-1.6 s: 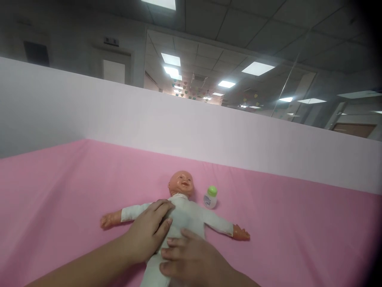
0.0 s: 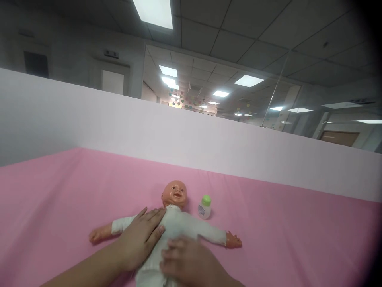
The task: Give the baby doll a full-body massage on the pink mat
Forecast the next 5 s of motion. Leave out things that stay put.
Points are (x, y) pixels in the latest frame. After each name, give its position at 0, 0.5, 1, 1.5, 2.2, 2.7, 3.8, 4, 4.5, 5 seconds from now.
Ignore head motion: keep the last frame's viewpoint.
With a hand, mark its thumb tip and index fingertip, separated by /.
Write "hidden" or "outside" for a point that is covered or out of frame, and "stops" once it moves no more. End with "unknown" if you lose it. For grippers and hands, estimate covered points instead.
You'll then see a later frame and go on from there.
baby doll in white onesie: (174, 243) (173, 248) (174, 253) (174, 260) (175, 259) (177, 260) (174, 257) (174, 254) (176, 251) (176, 257)
left hand: (164, 228)/(169, 210) (163, 232)/(169, 212) (179, 285)/(193, 250) (169, 225)/(172, 211) (169, 227)/(173, 212) (179, 249)/(186, 224) (167, 221)/(169, 211) (148, 223)/(142, 220) (130, 215)/(118, 213) (129, 207)/(125, 203)
right hand: (169, 284)/(156, 269) (189, 227)/(182, 211) (199, 242)/(183, 221) (191, 254)/(177, 234) (194, 228)/(185, 213) (197, 234)/(184, 214) (188, 229)/(184, 212) (204, 229)/(203, 224) (224, 234)/(227, 218) (228, 232)/(230, 225)

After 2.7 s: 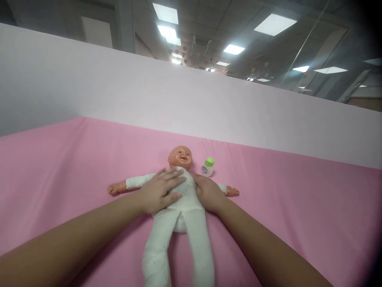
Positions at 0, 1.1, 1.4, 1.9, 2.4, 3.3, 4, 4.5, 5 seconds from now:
left hand: (182, 196)/(188, 179) (171, 177)/(173, 171) (155, 179)/(149, 177) (138, 173)/(127, 172) (136, 166)/(133, 164) (132, 169)/(132, 166) (132, 167)/(132, 165) (133, 164)/(129, 167) (131, 169)/(131, 162)
right hand: (198, 186)/(186, 172) (190, 183)/(186, 171) (204, 184)/(203, 181) (221, 188)/(225, 176) (225, 186)/(227, 181) (230, 183)/(229, 178) (228, 182)/(228, 178) (228, 182)/(229, 184) (230, 188)/(228, 179)

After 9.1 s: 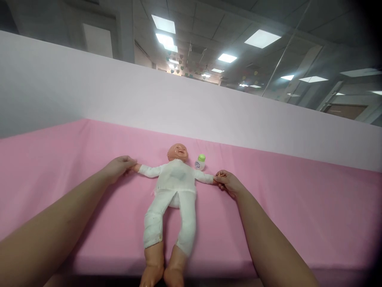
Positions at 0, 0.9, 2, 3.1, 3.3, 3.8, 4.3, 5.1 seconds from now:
left hand: (138, 161)/(132, 165) (138, 164)/(136, 164) (146, 163)/(143, 163) (145, 160)/(141, 163) (147, 160)/(144, 161) (163, 176)/(166, 170) (143, 162)/(138, 160) (150, 162)/(147, 164)
right hand: (213, 177)/(218, 177) (215, 176)/(220, 176) (212, 171)/(213, 170) (213, 171)/(218, 167) (212, 170)/(219, 164) (194, 180)/(187, 172) (213, 169)/(217, 167) (213, 167)/(219, 161)

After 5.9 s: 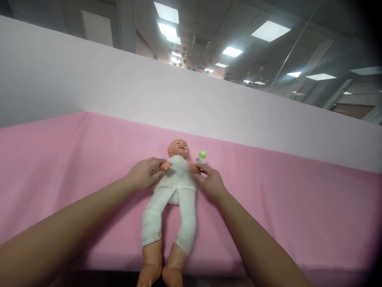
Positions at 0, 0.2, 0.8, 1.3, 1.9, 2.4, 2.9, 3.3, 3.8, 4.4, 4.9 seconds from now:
left hand: (164, 171)/(168, 164) (155, 159)/(154, 158) (164, 169)/(166, 163) (151, 157)/(149, 158) (158, 160)/(158, 154) (155, 159)/(155, 156) (148, 159)/(145, 157) (166, 176)/(169, 170) (139, 157)/(134, 152) (157, 180)/(167, 171) (163, 199)/(174, 179)
right hand: (195, 174)/(193, 164) (210, 163)/(212, 155) (200, 170)/(200, 162) (213, 161)/(218, 156) (207, 164)/(213, 157) (208, 163)/(214, 155) (214, 164)/(220, 161) (191, 179)/(188, 171) (215, 166)/(220, 161) (212, 168)/(213, 163) (201, 167)/(203, 155)

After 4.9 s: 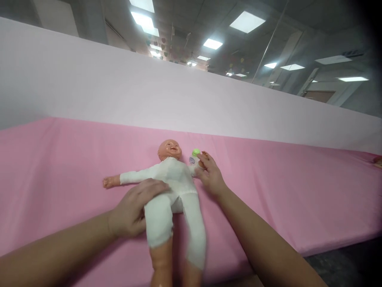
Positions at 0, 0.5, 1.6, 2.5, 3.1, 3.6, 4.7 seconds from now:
right hand: (196, 169)/(197, 155) (184, 178)/(182, 166) (199, 166)/(200, 158) (185, 179)/(184, 166) (187, 180)/(188, 161) (192, 171)/(190, 165) (195, 168)/(196, 155)

